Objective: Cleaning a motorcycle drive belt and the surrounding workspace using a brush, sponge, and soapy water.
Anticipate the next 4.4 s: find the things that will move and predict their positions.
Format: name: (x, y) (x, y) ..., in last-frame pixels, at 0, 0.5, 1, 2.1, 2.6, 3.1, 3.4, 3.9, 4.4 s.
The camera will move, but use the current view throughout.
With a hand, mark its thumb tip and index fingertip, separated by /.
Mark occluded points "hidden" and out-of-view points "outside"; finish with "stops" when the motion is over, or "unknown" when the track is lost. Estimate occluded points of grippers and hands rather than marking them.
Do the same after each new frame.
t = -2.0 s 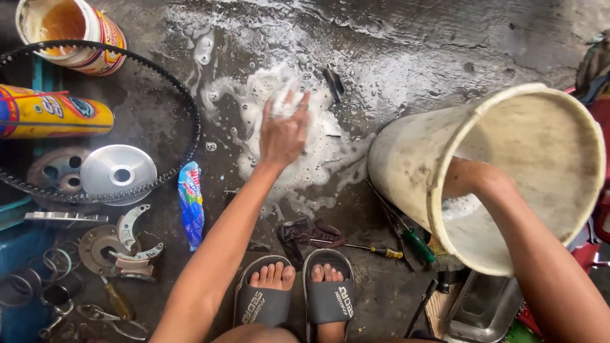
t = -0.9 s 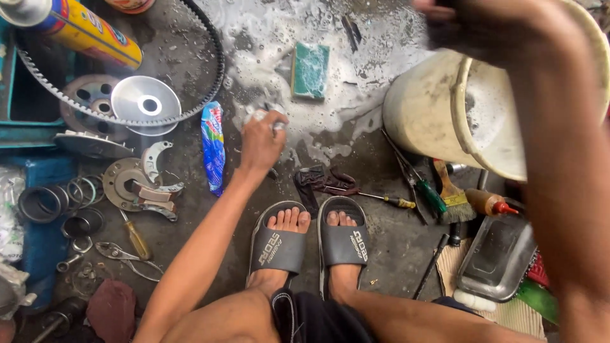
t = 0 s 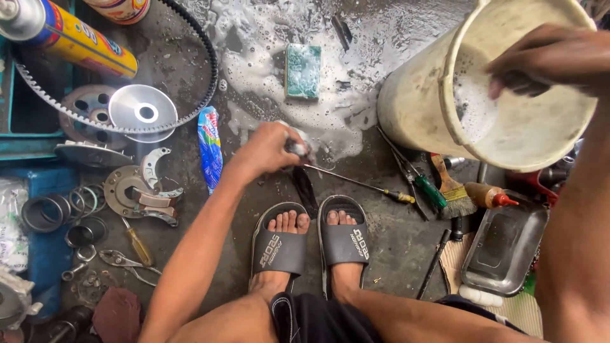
green sponge: (303, 71) (303, 71) (317, 79) hidden hidden (325, 85) (320, 82) (320, 82) (326, 95)
crumpled dark rag: (292, 148) (250, 104) stops
left hand: (294, 164)/(300, 154) (307, 83)/(308, 55) (332, 90)/(322, 58) (351, 75)/(335, 43) (365, 68)/(343, 26) (304, 85)/(322, 60) (341, 118)/(336, 90) (347, 123)/(344, 96) (327, 81)/(326, 59)
right hand: (489, 71)/(490, 93) (420, 104)/(424, 112) (423, 29)/(467, 51) (336, 92)/(349, 112) (329, 93)/(337, 112) (460, 77)/(454, 97) (447, 105)/(456, 114) (448, 83)/(449, 92) (336, 70)/(345, 83)

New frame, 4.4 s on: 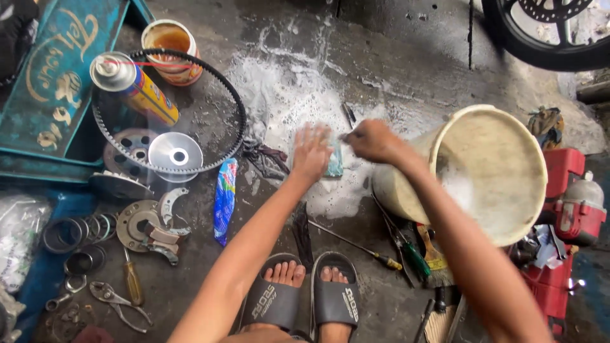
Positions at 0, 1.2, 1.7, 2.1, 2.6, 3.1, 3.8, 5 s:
wet wooden-handled paintbrush: (445, 153) (445, 153) (445, 153) hidden hidden hidden (434, 182) (433, 154)
left hand: (335, 149)/(335, 133) (371, 142)/(357, 110) (328, 149)/(337, 132) (355, 189)/(358, 176) (300, 174)/(304, 181) (334, 189)/(344, 168) (359, 154)/(342, 138) (335, 215)/(323, 213)
right hand: (345, 142)/(351, 153) (350, 160)/(351, 184) (364, 170)/(369, 197) (377, 170)/(380, 199) (322, 151)/(317, 162) (354, 173)/(347, 184) (456, 149)/(448, 158) (384, 189)/(391, 180)

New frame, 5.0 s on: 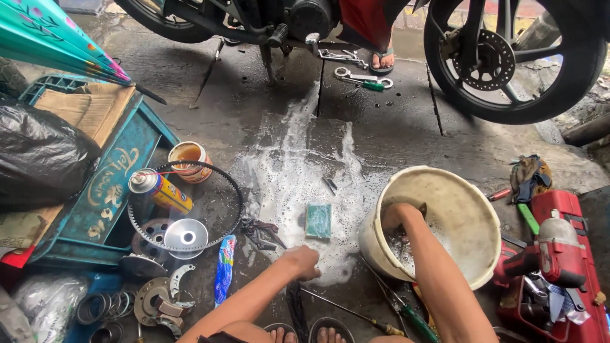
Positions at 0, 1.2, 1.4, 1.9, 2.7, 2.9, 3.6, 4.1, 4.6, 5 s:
black plastic strip: (295, 307) (295, 307) (295, 307) (295, 307) (295, 307) (295, 307) (287, 273) (282, 235) stops
wet wooden-handled paintbrush: (419, 212) (400, 222) (393, 226) hidden hidden hidden hidden hidden hidden (415, 232)
small metal roller: hidden hidden hidden hidden hidden hidden hidden (259, 280) (287, 257) (332, 293)
left hand: (319, 277)/(308, 276) (317, 273)/(309, 269) (335, 248)/(330, 249) (335, 222)/(336, 230) (308, 256)/(306, 262) (293, 276)/(296, 261) (274, 257)/(273, 256) (264, 284)/(257, 264) (280, 268)/(278, 250) (316, 278)/(319, 269)
right hand: (373, 250)/(382, 240) (388, 230)/(379, 220) (395, 217)/(388, 218) (332, 223)/(324, 223) (322, 250)/(309, 252) (329, 252)/(313, 252) (308, 286)/(294, 288) (260, 271)/(257, 267) (286, 246)/(285, 249) (328, 293)/(331, 286)

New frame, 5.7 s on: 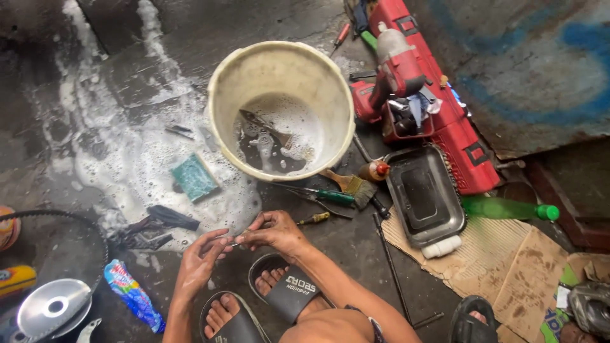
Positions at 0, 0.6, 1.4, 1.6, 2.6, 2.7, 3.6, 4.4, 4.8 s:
blue detergent pouch: (133, 295) (133, 295) (133, 295) (133, 295) (133, 295) (133, 295) (133, 295) (93, 213) (110, 208)
small metal roller: (238, 242) (206, 264) outside outside (159, 303) (163, 295) (198, 258) hidden hidden
left hand: (229, 237)/(232, 230) (197, 275)/(194, 263) outside outside outside/(175, 328) (184, 327)/(177, 310) (152, 271)/(129, 276) (100, 209)/(106, 213) (130, 214)/(136, 207)
right hand: (241, 236)/(256, 231) (210, 257)/(218, 252) outside outside (162, 316)/(158, 303) (165, 305)/(163, 293) (195, 255)/(199, 248) (220, 187)/(226, 184) (243, 144)/(241, 153)

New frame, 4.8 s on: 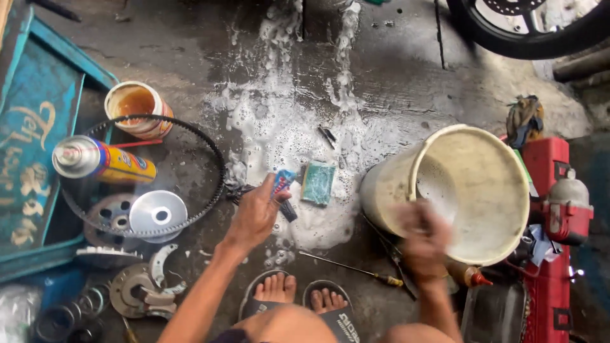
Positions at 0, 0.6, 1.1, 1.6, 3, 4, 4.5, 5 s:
blue detergent pouch: (281, 184) (290, 195) (312, 154) (323, 174) (327, 199) (287, 197) (272, 209) (272, 209)
left hand: (296, 201)/(291, 192) (299, 211)/(297, 205) (310, 163)/(303, 165) (327, 190)/(315, 190) (324, 211)/(319, 214) (286, 207)/(274, 197) (311, 218)/(310, 190) (316, 228)/(312, 199)
right hand: (423, 204)/(414, 209) (404, 178)/(405, 170) (378, 190)/(370, 185) (364, 184)/(348, 166) (334, 222)/(323, 193) (336, 222)/(329, 186) (345, 218)/(323, 185) (343, 217)/(325, 182)

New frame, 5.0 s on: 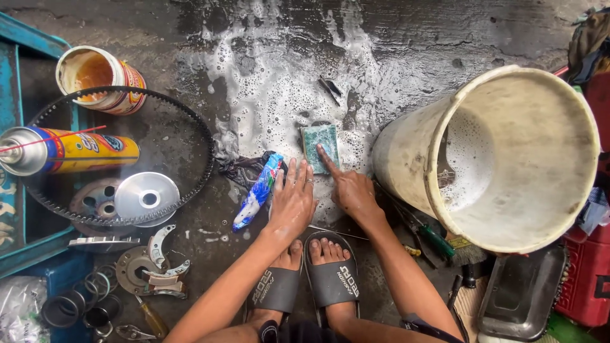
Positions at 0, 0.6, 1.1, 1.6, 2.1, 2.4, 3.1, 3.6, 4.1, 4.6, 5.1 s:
left hand: (316, 202)/(310, 169) (313, 181)/(311, 154) (325, 162)/(323, 126) (323, 162)/(320, 124) (324, 162)/(315, 124) (323, 173)/(319, 139) (336, 197)/(338, 160) (323, 161)/(322, 129) (324, 167)/(319, 129) (322, 164)/(311, 119) (319, 161)/(317, 120)
right hand: (347, 189)/(326, 148) (345, 188)/(328, 143) (349, 164)/(344, 145) (339, 156)/(337, 145) (339, 156)/(338, 147) (337, 156)/(338, 150) (346, 154)/(345, 147) (328, 155)/(335, 147) (331, 158)/(333, 155) (329, 155)/(331, 156) (330, 147)/(331, 146)

